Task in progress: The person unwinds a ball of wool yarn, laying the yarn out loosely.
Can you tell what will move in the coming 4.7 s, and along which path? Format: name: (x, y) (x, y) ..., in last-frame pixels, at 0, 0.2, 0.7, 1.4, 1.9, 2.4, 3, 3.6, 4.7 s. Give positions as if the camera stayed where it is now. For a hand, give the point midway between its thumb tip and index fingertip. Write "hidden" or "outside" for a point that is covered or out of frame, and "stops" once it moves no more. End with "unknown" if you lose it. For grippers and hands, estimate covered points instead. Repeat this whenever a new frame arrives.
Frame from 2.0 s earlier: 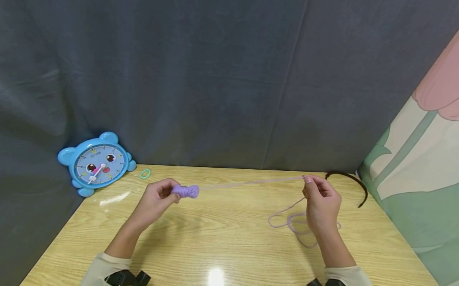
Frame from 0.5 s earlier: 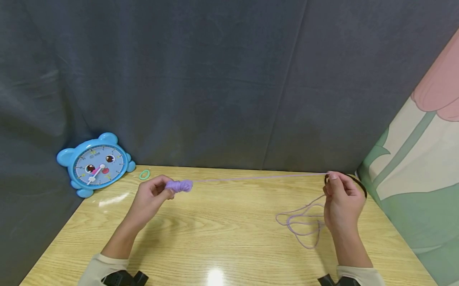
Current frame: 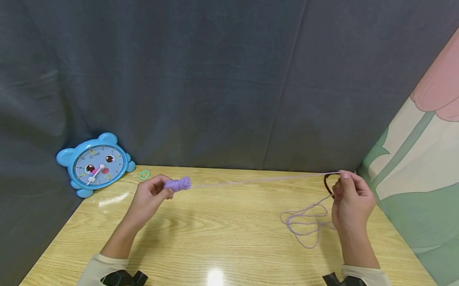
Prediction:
purple ball of yarn: (178, 184) (177, 184) (171, 182) (167, 183) (159, 177) (154, 171) (170, 180) (178, 181) (176, 180)
left hand: (177, 188) (177, 188) (171, 186) (166, 186) (159, 180) (156, 177) (171, 183) (177, 186) (176, 185)
right hand: (346, 171) (351, 171) (355, 171) (367, 170) (369, 171) (371, 171) (358, 172) (272, 185) (207, 222)

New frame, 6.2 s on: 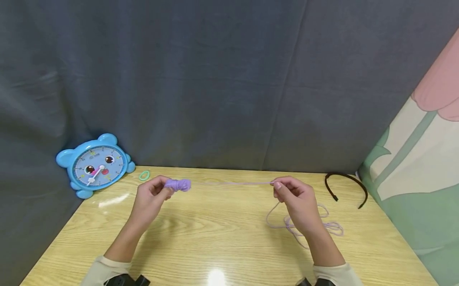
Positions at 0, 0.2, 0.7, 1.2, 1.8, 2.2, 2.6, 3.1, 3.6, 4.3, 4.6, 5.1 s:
purple ball of yarn: (179, 185) (178, 184) (177, 185) (174, 184) (170, 182) (170, 182) (171, 182) (170, 182) (169, 182) (165, 180) (161, 178) (157, 177)
left hand: (178, 188) (177, 188) (176, 187) (172, 186) (169, 185) (169, 186) (169, 186) (169, 186) (168, 186) (164, 183) (160, 181) (157, 181)
right hand: (279, 185) (285, 183) (301, 177) (302, 177) (308, 175) (315, 174) (319, 173) (329, 172) (346, 174) (361, 172) (361, 173) (375, 173)

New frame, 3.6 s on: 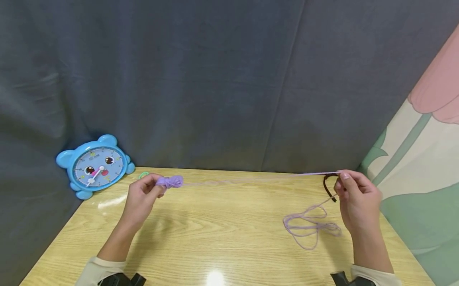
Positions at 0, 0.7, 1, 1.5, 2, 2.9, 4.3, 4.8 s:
purple ball of yarn: (170, 182) (166, 181) (162, 178) (158, 177) (149, 174) (161, 179) (165, 181) (166, 181)
left hand: (169, 186) (165, 183) (161, 181) (158, 181) (150, 176) (161, 182) (165, 185) (166, 185)
right hand: (345, 174) (359, 173) (360, 173) (373, 173) (382, 174) (370, 173) (207, 209) (204, 224)

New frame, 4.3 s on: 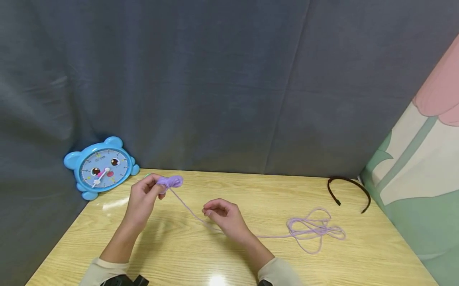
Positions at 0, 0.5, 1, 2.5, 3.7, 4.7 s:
right hand: (211, 211) (207, 225) (237, 214) (291, 183) (316, 176) (339, 172)

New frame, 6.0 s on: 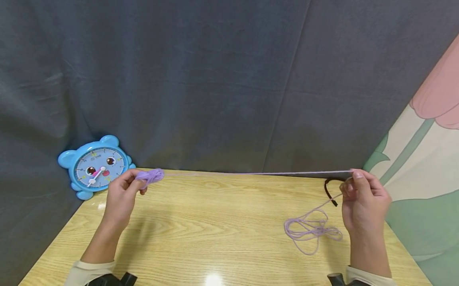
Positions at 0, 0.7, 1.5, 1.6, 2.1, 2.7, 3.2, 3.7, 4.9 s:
purple ball of yarn: (150, 176) (156, 181) (168, 190) (169, 192) (168, 194) (167, 196) (168, 197) (176, 202) (187, 208)
left hand: (150, 179) (160, 180) (170, 182) (172, 183) (177, 187) (180, 190) (179, 191) (187, 198) (198, 202)
right hand: (357, 172) (365, 171) (365, 171) (365, 171) (368, 171) (381, 176) (358, 194) (303, 192) (219, 219)

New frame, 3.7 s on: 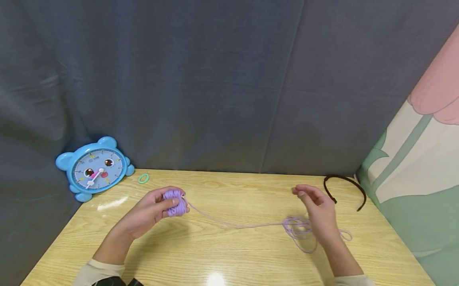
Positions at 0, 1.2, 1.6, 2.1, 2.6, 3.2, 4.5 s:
purple ball of yarn: (175, 203) (185, 208) (185, 207) (184, 206) (183, 206) (180, 203) (173, 201)
left hand: (186, 198) (196, 202) (195, 204) (194, 201) (193, 202) (190, 200) (184, 198)
right hand: (302, 190) (218, 219) (224, 215) (242, 208) (257, 201) (267, 201) (319, 181)

